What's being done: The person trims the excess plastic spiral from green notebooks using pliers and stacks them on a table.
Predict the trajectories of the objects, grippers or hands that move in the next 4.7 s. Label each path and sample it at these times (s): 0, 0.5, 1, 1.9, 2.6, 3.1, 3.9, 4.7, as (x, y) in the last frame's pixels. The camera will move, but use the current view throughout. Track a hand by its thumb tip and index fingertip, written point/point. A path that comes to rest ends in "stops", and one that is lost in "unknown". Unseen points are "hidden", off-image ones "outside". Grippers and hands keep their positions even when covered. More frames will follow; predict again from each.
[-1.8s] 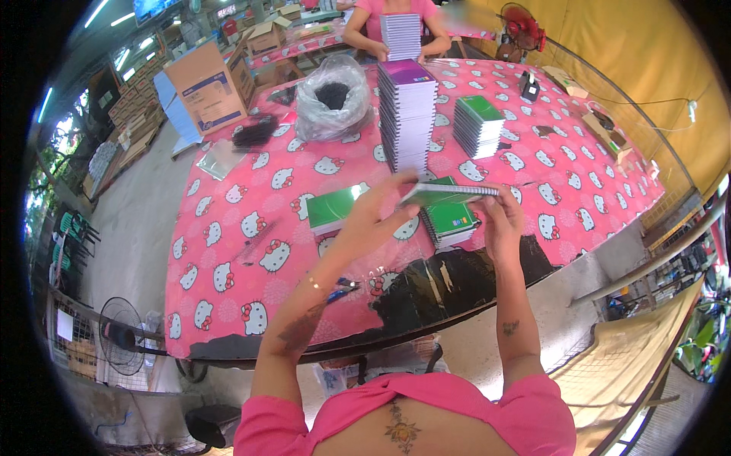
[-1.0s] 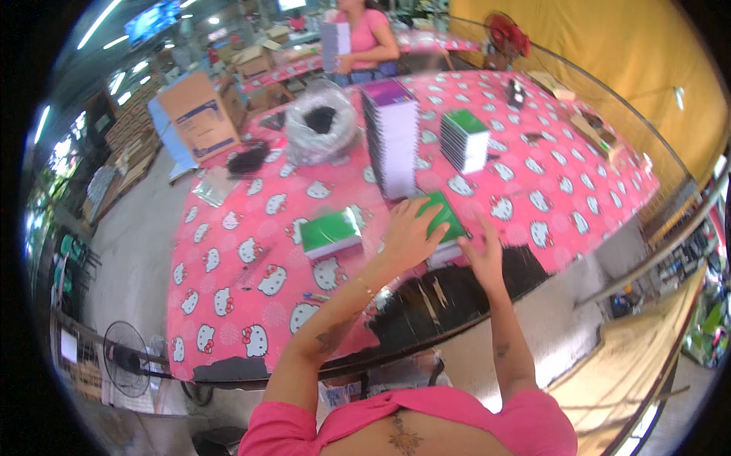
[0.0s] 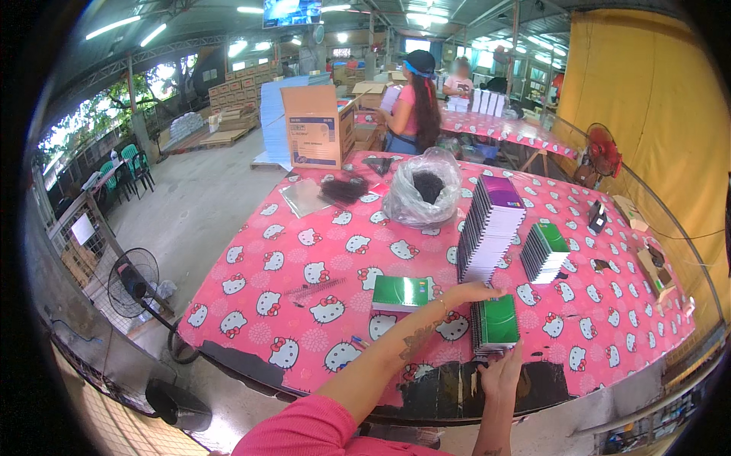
green spiral notebook: (498, 320) (508, 310) stops
green spiral notebook: (402, 291) (402, 291) (402, 291) (444, 350) (444, 355) stops
black plastic spiral coil: hidden hidden hidden hidden (298, 290) (400, 342) (417, 340) (409, 338)
left hand: (507, 292)/(487, 301) (496, 293)/(489, 305) (482, 297)/(477, 293) (425, 351)/(439, 333) (341, 280)/(340, 270) (407, 343)/(409, 336) (422, 361)/(427, 335) (408, 342)/(409, 333)
right hand: (523, 340)/(503, 337) (528, 307)/(515, 307) (532, 314)/(526, 315) (445, 358)/(448, 341) (454, 361)/(464, 346) (449, 362)/(449, 350) (447, 365)/(451, 351) (446, 365)/(447, 357)

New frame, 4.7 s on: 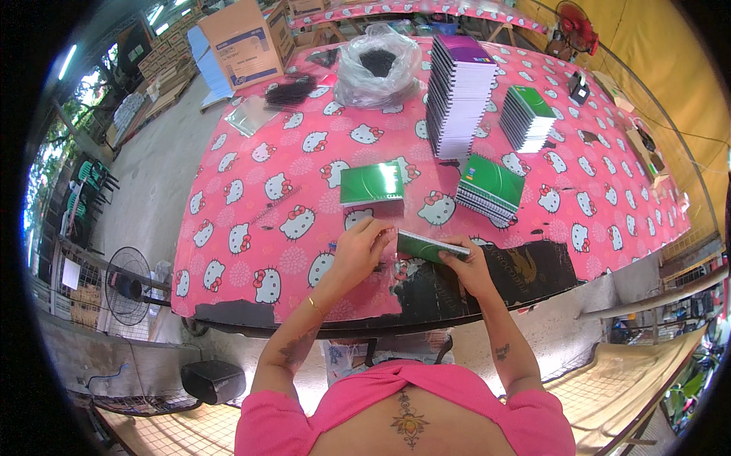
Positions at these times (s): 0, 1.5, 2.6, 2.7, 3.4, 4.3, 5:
green spiral notebook: (432, 247) (443, 255) (446, 252) (446, 250) (453, 250) (449, 252) (439, 256)
blue-handled pliers: (344, 278) (344, 278) (344, 278) (344, 278) (344, 278) (344, 278) (397, 267)
black plastic spiral coil: (392, 231) (434, 244) (448, 248) (448, 246) (452, 245) (450, 247) (420, 259)
left hand: (391, 236)/(391, 226) (441, 265)/(433, 215) (460, 273)/(456, 220) (459, 276)/(454, 223) (449, 249)/(454, 239) (440, 259)/(445, 242) (392, 250)/(400, 263)
right hand: (440, 254)/(440, 246) (443, 261)/(443, 247) (440, 260)/(438, 240) (441, 258)/(439, 239) (448, 256)/(447, 241) (461, 261)/(462, 247) (450, 288)/(445, 273)

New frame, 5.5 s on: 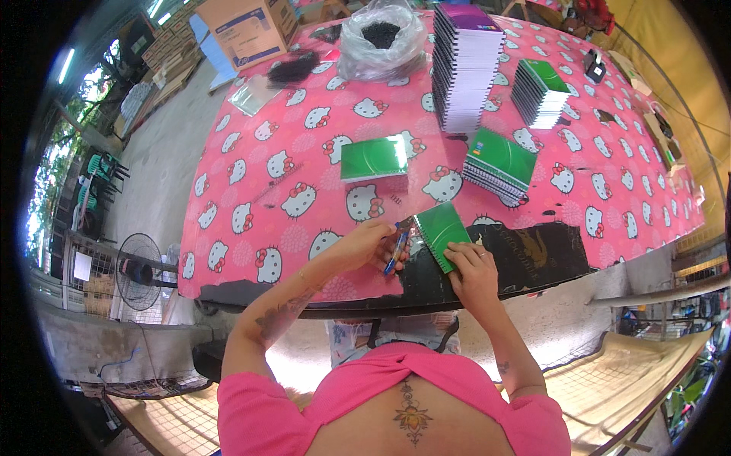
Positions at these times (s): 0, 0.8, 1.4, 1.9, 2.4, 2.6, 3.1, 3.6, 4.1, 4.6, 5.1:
green spiral notebook: (444, 235) (444, 231) (509, 156) stops
green spiral notebook: (375, 157) (375, 157) (375, 157) (375, 157) (375, 157) (375, 157) (375, 157) (375, 157) (375, 156) (334, 203) (444, 208)
taller stack of green spiral notebooks: (540, 93) (540, 93) (540, 93) (540, 93) (539, 98) (530, 96) (510, 93) stops
blue-handled pliers: (399, 246) hidden hidden hidden (365, 251) stops
black plastic spiral coil: (428, 242) (445, 227) hidden hidden hidden hidden hidden hidden hidden hidden hidden
left hand: (394, 225)/(401, 241) (409, 235)/(427, 216) (479, 165)/(501, 146) (466, 228)/(473, 191) (456, 298)/(464, 269) (455, 298)/(462, 268) (458, 293)/(465, 264) (423, 253)/(425, 228) (361, 159)/(365, 143) (302, 211)/(302, 203) (362, 190)/(357, 172)
right hand: (455, 270)/(449, 253) (468, 239)/(470, 220) (522, 176)/(541, 158) (574, 134)/(567, 136) (565, 98)/(549, 97) (551, 97)/(532, 96) (526, 94)/(504, 95) (554, 119)/(539, 118) (434, 211)/(426, 196) (378, 15)/outside (455, 216)/(457, 203)

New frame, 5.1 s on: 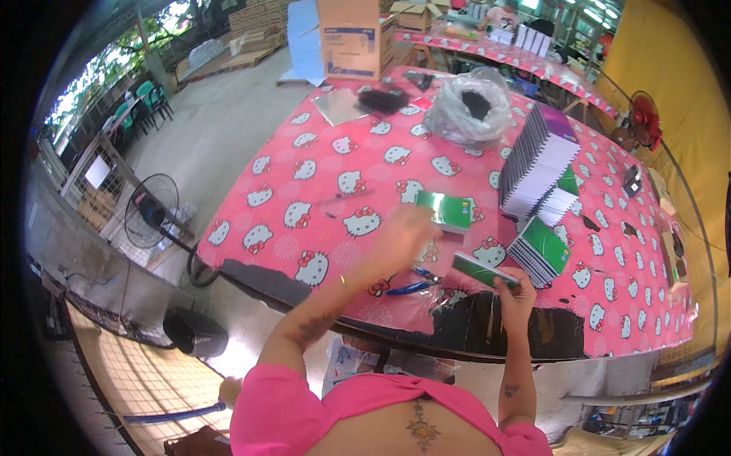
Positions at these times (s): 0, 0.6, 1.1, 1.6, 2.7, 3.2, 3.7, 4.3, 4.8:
green spiral notebook: (484, 271) (473, 280) (471, 278) (472, 285) (469, 291) (482, 296) (467, 285) (486, 298) (493, 298)
black plastic spiral coil: (345, 197) (434, 247) (441, 252) (450, 264) hidden hidden (472, 276) (491, 295) (494, 298)
left hand: (425, 235)/(426, 217) (429, 251)/(431, 244) (440, 256)/(442, 249) (451, 268)/(453, 257) (474, 286)/(473, 235) (478, 319)/(485, 268) (478, 333)/(489, 290) (486, 299)/(494, 287) (486, 304)/(494, 293)
right hand: (491, 280)/(497, 270) (479, 286)/(480, 277) (476, 287)/(476, 275) (477, 291)/(477, 279) (473, 292)/(475, 276) (475, 297)/(476, 285) (477, 300)/(479, 284) (480, 304)/(485, 290) (500, 303)/(505, 299)

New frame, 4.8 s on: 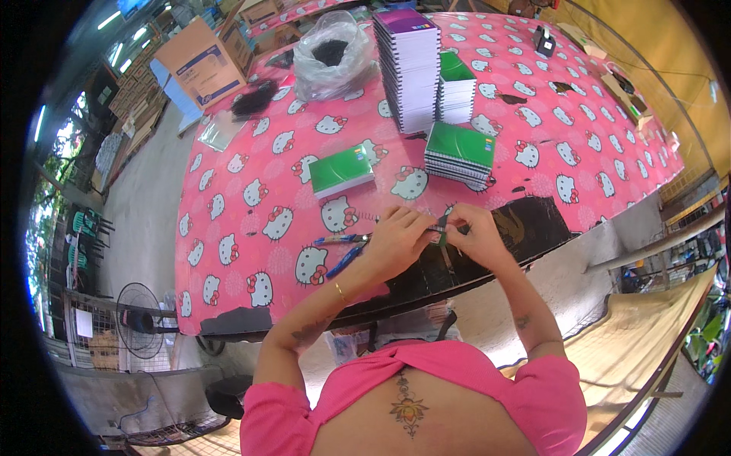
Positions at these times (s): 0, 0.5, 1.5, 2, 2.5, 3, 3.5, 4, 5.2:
green spiral notebook: (434, 228) (420, 214) (421, 217) (421, 217) (456, 152) (462, 131) (459, 140) (458, 143) (474, 156)
short stack of green spiral notebooks: (459, 156) (459, 156) (459, 156) (459, 156) (459, 156) (459, 156) (457, 155) (457, 157) (472, 167)
blue-handled pliers: (346, 260) (354, 250) (378, 237) (377, 225) (353, 253) stops
black plastic spiral coil: (432, 228) (401, 219) (407, 229) (409, 227) (457, 151) hidden hidden hidden hidden
left hand: (430, 237)/(432, 223) (355, 255)/(347, 230) (372, 223)/(381, 234) (372, 236)/(370, 222) (410, 169)/(411, 150) (434, 141)/(430, 119) (439, 172)/(416, 153) (445, 166)/(416, 162) (341, 52)/(336, 33)
right hand: (446, 228)/(449, 222) (439, 245)/(433, 233) (436, 256)/(429, 242) (440, 253)/(433, 240) (487, 157)/(484, 141) (484, 127)/(484, 111) (482, 127)/(479, 118) (473, 132)/(464, 128) (404, 282)/(403, 265)

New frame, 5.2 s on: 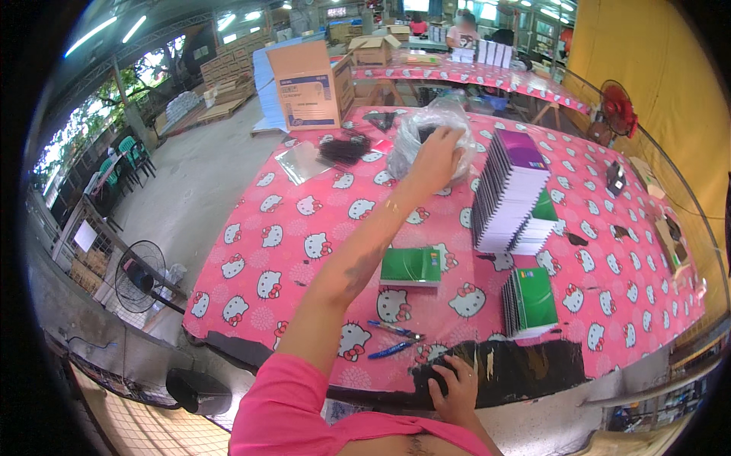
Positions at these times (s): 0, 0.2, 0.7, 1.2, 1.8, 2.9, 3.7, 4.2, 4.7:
green unbound notebook: (410, 264) (410, 264) (410, 264) (410, 264) (410, 264) (425, 332) (422, 351) stops
bunch of black spiral coils: hidden hidden (333, 152) (332, 161) (336, 193) (321, 273) stops
black plastic spiral coil: hidden hidden hidden hidden hidden hidden (329, 257) (373, 340) (382, 335)
left hand: (453, 154)/(455, 133) (385, 143)/(383, 126) (341, 166)/(341, 154) (352, 177)/(337, 160) (344, 199)/(332, 186) (409, 337)/(422, 320) (336, 267)/(334, 260) (380, 342)/(383, 334) (386, 341)/(390, 327)
right hand: (427, 385)/(433, 371) (432, 384)/(437, 371) (433, 380)/(438, 373) (430, 381)/(435, 372) (427, 384)/(432, 374) (433, 346)/(449, 316) (429, 358)/(426, 345) stops

